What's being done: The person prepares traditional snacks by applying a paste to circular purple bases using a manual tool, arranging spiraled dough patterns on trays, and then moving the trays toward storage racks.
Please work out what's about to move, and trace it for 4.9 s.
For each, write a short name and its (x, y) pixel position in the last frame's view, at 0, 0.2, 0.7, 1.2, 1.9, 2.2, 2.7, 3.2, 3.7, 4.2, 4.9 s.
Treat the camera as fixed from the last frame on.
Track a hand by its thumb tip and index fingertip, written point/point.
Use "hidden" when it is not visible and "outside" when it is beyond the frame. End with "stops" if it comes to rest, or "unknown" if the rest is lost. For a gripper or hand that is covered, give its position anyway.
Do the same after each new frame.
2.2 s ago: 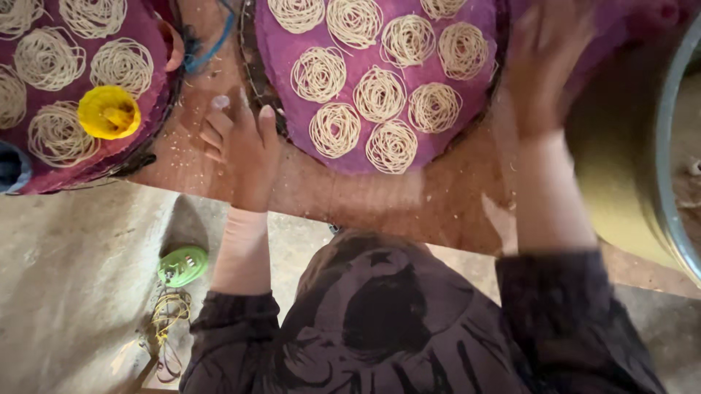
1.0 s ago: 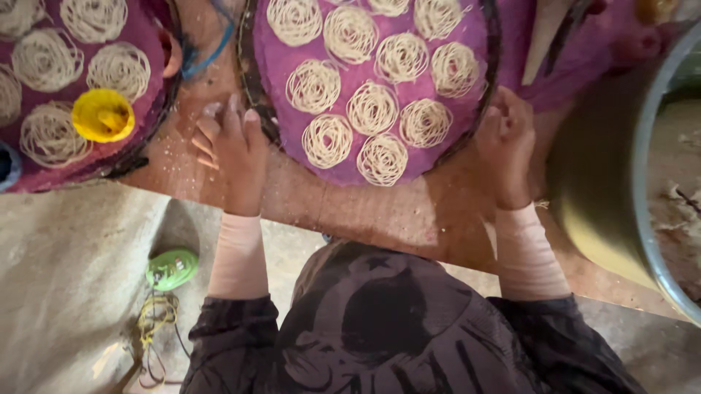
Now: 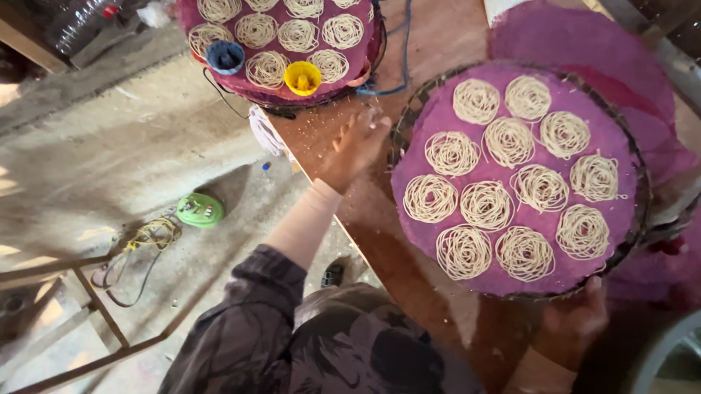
round tray of dough spirals on purple mesh: (519, 181) (519, 149) outside (298, 12) stops
left hand: (388, 124)/(383, 117) (358, 108)/(370, 100) outside (176, 7)/(175, 22) (294, 112)/(291, 82) (359, 182)/(348, 178) (441, 231)/(467, 209) (452, 220)/(470, 202) (452, 226)/(471, 213) (449, 228)/(463, 222) (416, 214)/(436, 152)
right hand: (592, 281)/(589, 256) (599, 263)/(598, 236) (432, 56)/(430, 39) (385, 40)/(383, 30) (445, 137)/(458, 130) (484, 265)/(492, 262) (580, 291)/(606, 294) outside (678, 269)/outside (597, 255)/(642, 258) (451, 195)/(426, 172)

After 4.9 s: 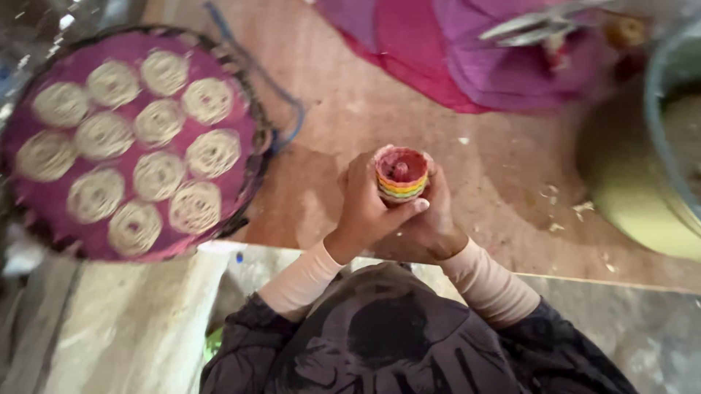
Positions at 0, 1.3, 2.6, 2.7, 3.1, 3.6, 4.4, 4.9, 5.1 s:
green plastic cup mold: (401, 197) (6, 249) (12, 202) (12, 202) (12, 202) (12, 202) (12, 202) hidden hidden
yellow plastic cup mold: (401, 190) (29, 225) (61, 42) (61, 42) (61, 42) (61, 42) (61, 42) hidden hidden
dusty pink plastic cup mold: (401, 169) outside (36, 0) outside (202, 45) (202, 45) (202, 45) hidden hidden
coral red plastic cup mold: hidden (90, 320) (97, 320) (91, 327) (107, 303) (223, 236) (216, 175) hidden hidden
left hand: (427, 206)/(393, 149) (58, 361)/(89, 299) (73, 353)/(94, 303) (63, 365)/(88, 311) (72, 341)/(109, 285) (207, 245)/(232, 213) (263, 265)/(267, 291) (366, 222)/(369, 227) (456, 208)/(455, 197)
right hand: (426, 162)/(391, 164) (15, 199)/(2, 207) outside outside (220, 25)/(219, 13) (191, 223)/(172, 222) (288, 155)/(274, 135) (465, 222)/(463, 213) (522, 248)/(530, 232)

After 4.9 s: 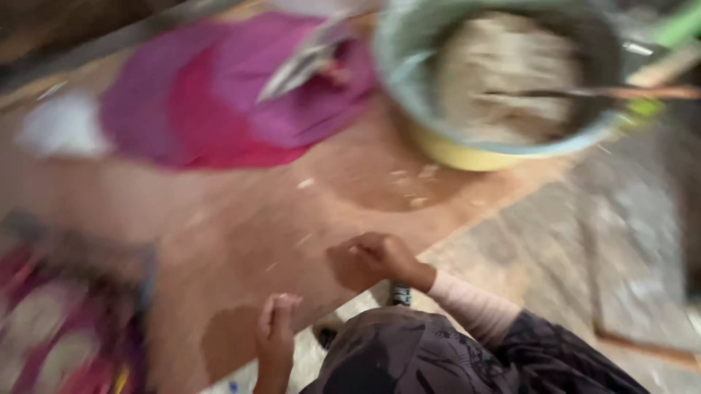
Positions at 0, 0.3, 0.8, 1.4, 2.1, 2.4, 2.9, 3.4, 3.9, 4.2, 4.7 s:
left hand: (283, 302)/(290, 303) (352, 233)/(347, 224) (429, 250)/(425, 241) (602, 385)/(607, 366) unknown
right hand: (353, 250)/(347, 243) (400, 244)/(398, 227) (467, 310)/(476, 303) outside outside outside outside outside outside outside outside

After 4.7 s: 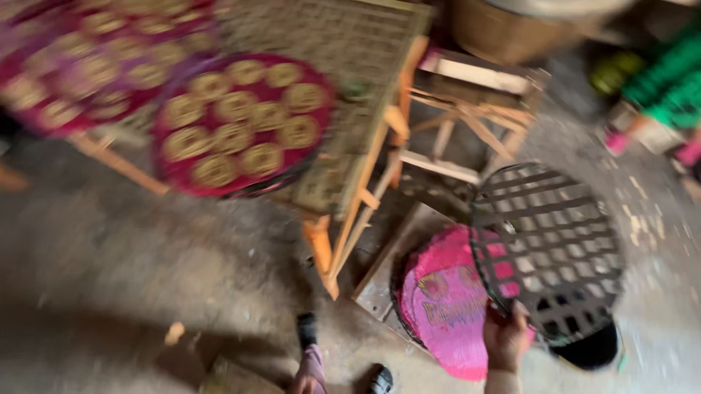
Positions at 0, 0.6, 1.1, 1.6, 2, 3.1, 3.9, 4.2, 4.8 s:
dark round woven lattice tray: (545, 254) (191, 159) (53, 351) outside outside outside outside stops
left hand: (324, 349)/(314, 356) outside outside outside outside outside outside outside outside
right hand: (521, 296)/(515, 294) (219, 257)/(215, 243) (12, 318)/(11, 323) outside outside outside outside outside outside

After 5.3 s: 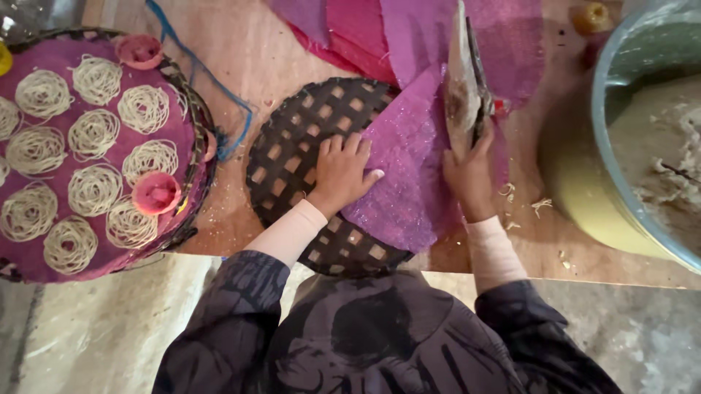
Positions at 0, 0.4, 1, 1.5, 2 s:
round purple mesh sheet: (416, 164) (410, 165) (353, 182) (334, 213) (334, 213)
wooden hand dough press: (468, 93) (508, 105) (459, 118) (390, 135) (366, 200)
left hand: (378, 170)/(367, 142) (357, 132)/(354, 131) (284, 180)/(282, 174) (343, 205)/(289, 145) (363, 190)/(373, 167)
right hand: (449, 154)/(481, 117) (478, 165)/(528, 139) (442, 187)/(478, 148) (438, 212)/(425, 169) (437, 87)/(426, 60)

